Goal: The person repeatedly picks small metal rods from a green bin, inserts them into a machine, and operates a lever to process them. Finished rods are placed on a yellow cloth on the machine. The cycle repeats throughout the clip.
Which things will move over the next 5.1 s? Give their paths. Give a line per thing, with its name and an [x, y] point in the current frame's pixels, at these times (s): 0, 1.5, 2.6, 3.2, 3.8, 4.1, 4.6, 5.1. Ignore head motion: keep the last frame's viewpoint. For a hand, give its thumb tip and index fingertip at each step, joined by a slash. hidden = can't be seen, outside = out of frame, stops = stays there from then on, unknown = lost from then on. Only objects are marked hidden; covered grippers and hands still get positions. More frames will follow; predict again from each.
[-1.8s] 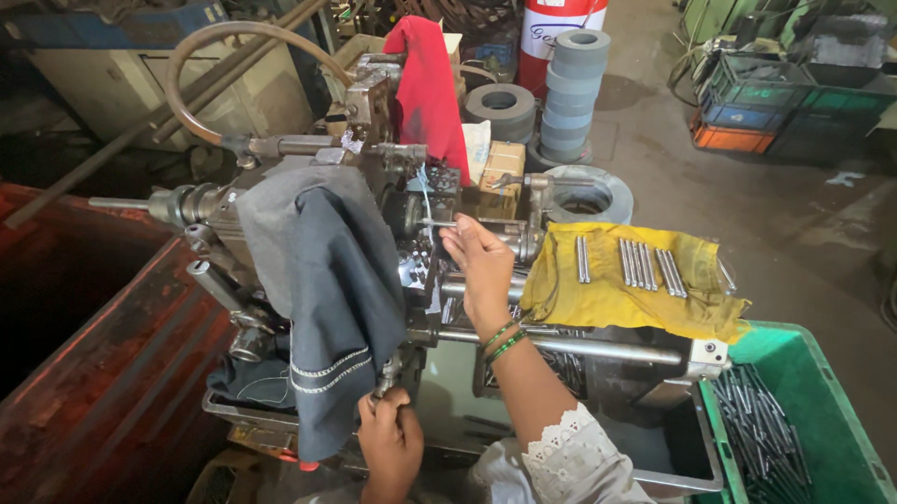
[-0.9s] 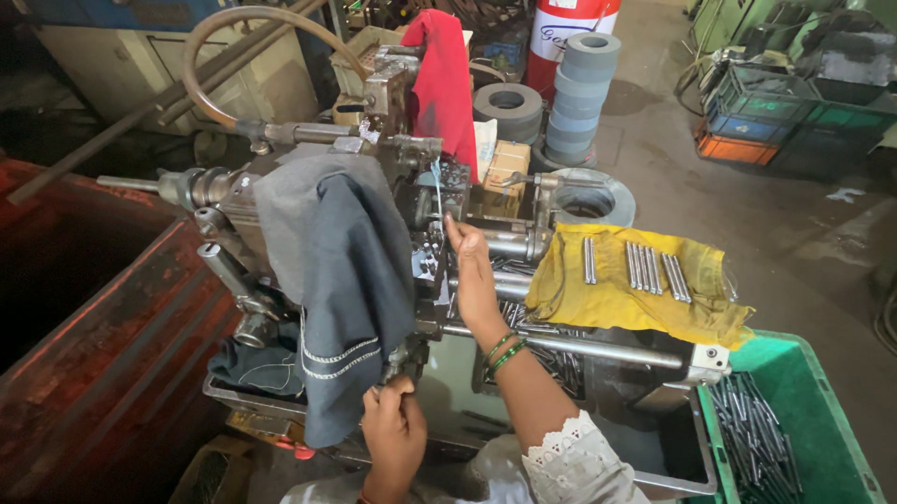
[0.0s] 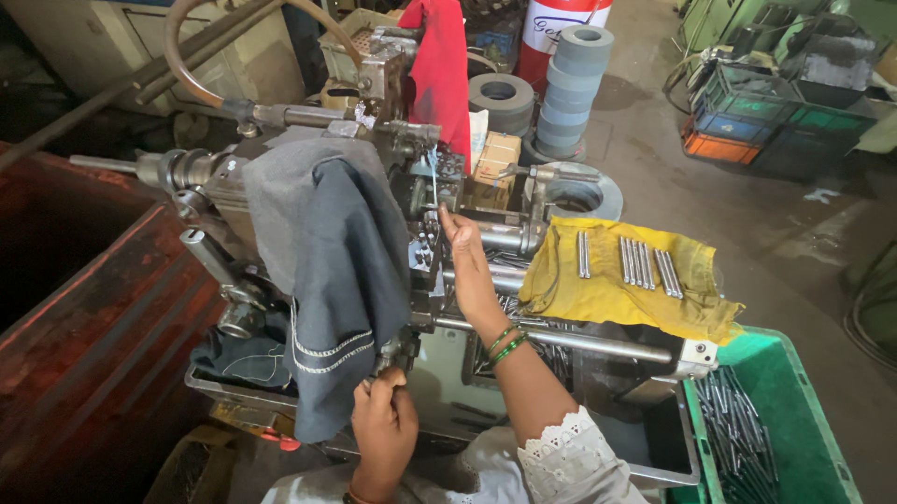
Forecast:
machine lever handle: [385, 360] [388, 352] [386, 352] [386, 353] [389, 355] [381, 356] [387, 340] [387, 340]
right hand: [464, 231]/[442, 209] [462, 230]/[442, 208] [459, 229]/[440, 206] [491, 222]/[449, 208] [567, 394]/[554, 380] [600, 406]/[596, 380] [725, 399]/[731, 397] [725, 417]/[728, 410]

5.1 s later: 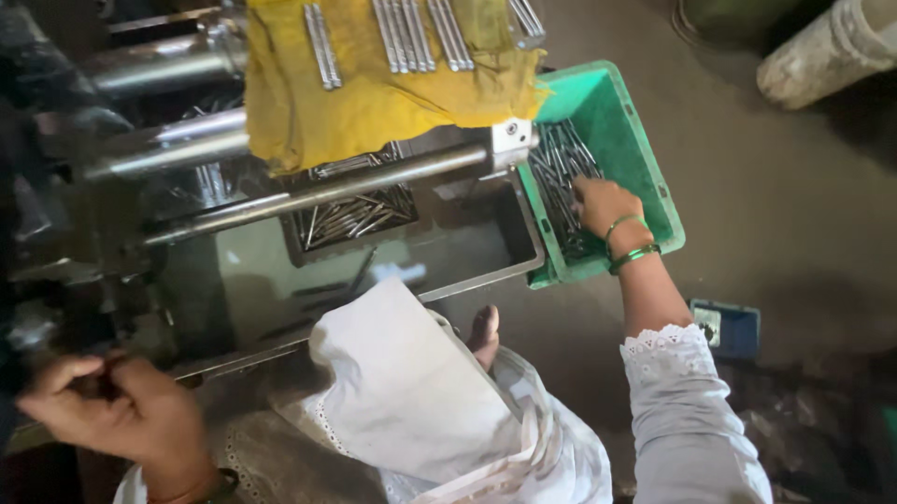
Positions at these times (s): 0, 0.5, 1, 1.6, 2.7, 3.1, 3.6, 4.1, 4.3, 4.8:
small metal rod: hidden hidden hidden hidden hidden hidden hidden hidden [499, 1] [392, 41]
left hand: [113, 372]/[98, 367] [114, 365]/[93, 363] [111, 359]/[88, 362] [109, 355]/[91, 353] [101, 356]/[85, 359] [111, 354]/[93, 355] [112, 351]/[101, 352] [105, 354]/[92, 355] [101, 354]/[88, 349] [106, 356]/[92, 346]
right hand: [577, 205]/[580, 196] [589, 210]/[588, 200] [591, 206]/[591, 197] [572, 161]/[586, 153] [576, 174]/[576, 171] [556, 188]/[563, 183] [557, 184]/[560, 180] [631, 99]/[633, 96] [555, 27]/[556, 30] [377, 60]/[388, 26]

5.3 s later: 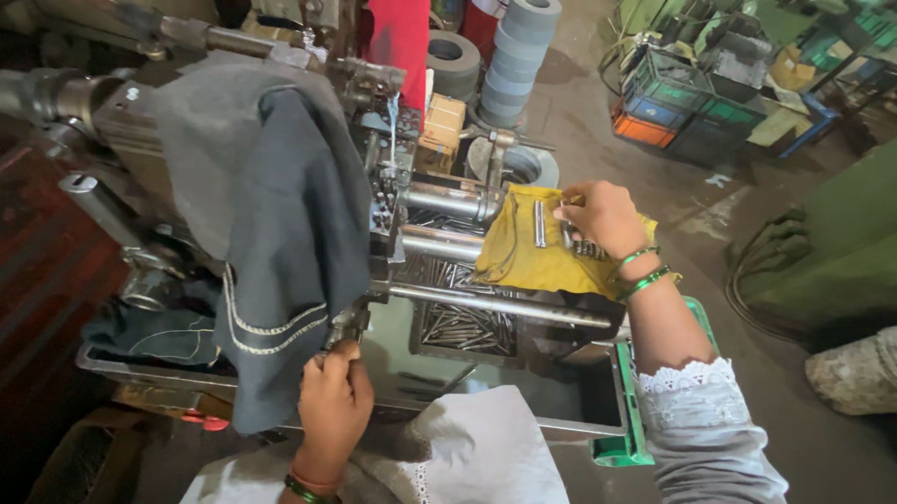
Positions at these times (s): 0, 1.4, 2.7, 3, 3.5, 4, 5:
small metal rod: [566, 224] [412, 195] [410, 166] [393, 168] [389, 167] [389, 164] hidden
right hand: [560, 212]/[567, 198] [393, 161]/[398, 176] [442, 168]/[431, 162] [416, 172]/[409, 162] [417, 184]/[399, 165] [421, 199]/[399, 171] [430, 197]/[400, 170]

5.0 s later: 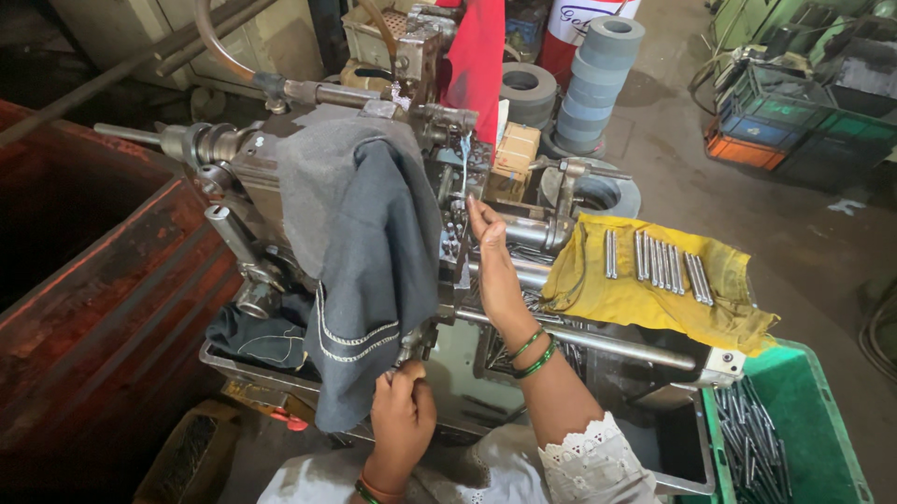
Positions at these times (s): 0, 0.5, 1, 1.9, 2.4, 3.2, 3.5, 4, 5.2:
machine lever handle: [408, 350] [409, 347] [407, 346] [397, 347] [379, 354] [388, 340] [393, 341] [393, 340] [402, 345]
left hand: [418, 381]/[420, 367] [417, 378]/[420, 365] [416, 376]/[420, 364] [411, 376]/[411, 368] [391, 389]/[391, 388] [397, 386]/[404, 383] [402, 383]/[407, 382] [406, 381]/[405, 379] [414, 378]/[414, 372]
right hand: [496, 226]/[469, 200] [496, 227]/[469, 200] [494, 227]/[469, 201] [482, 223]/[461, 195] [737, 340]/[731, 321] [715, 429]/[725, 423] [715, 430]/[722, 423] [741, 389]/[758, 383] [699, 397]/[733, 389]

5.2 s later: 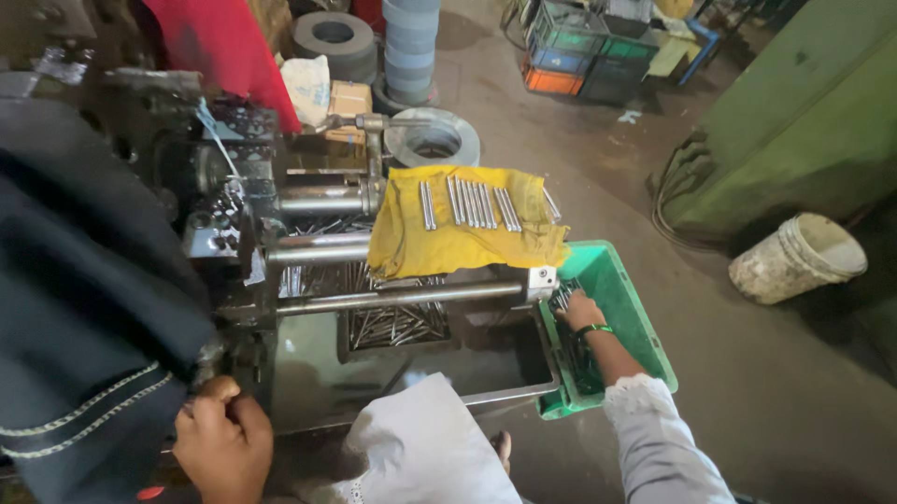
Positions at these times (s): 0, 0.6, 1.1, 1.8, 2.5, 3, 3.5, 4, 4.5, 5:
bunch of metal rods: hidden [569, 317] [572, 318] [602, 313] [579, 317] [621, 228] [450, 201] stops
left hand: [236, 394]/[232, 389] [228, 391]/[226, 385] [229, 396]/[228, 386] [232, 395]/[231, 386] [232, 390]/[228, 379] [234, 393]/[230, 380] [237, 390]/[230, 368] [238, 388]/[233, 365] [240, 388]/[235, 368] [242, 397]/[235, 376]
right hand: [550, 307]/[574, 292] [576, 293]/[575, 294] [571, 300]/[568, 299] [601, 294]/[599, 294] [571, 295]/[572, 292] [612, 226]/[609, 221] [425, 184]/[453, 184] [424, 181]/[434, 173] [467, 150]/[480, 148] [455, 166]/[458, 159]

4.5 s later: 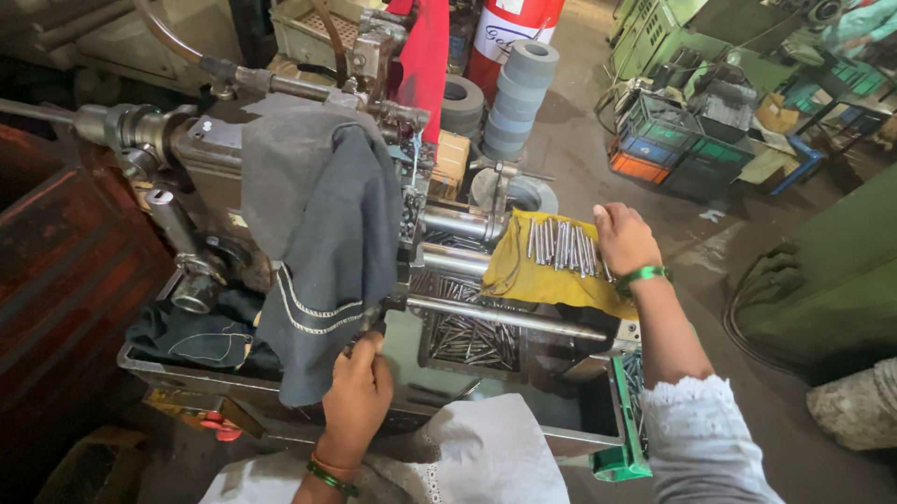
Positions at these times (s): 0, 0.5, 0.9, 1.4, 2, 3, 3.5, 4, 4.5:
small metal rod: hidden hidden hidden hidden [448, 195] [430, 195] [433, 197] [417, 194] [415, 190]
left hand: [378, 357]/[379, 339] [377, 364]/[377, 345] [378, 371]/[378, 346] [381, 345]/[379, 332] [384, 358]/[383, 346] [386, 361]/[385, 358] [382, 361]/[380, 354] [384, 363]/[383, 358] [381, 358]/[379, 349]
right hand: [596, 207]/[602, 209] [582, 219]/[578, 214] [557, 262]/[562, 221] [557, 258]/[573, 244] [453, 200]/[456, 193] [456, 194]/[455, 204] [454, 199]/[445, 193] [443, 201]/[424, 188] [446, 215]/[422, 192]

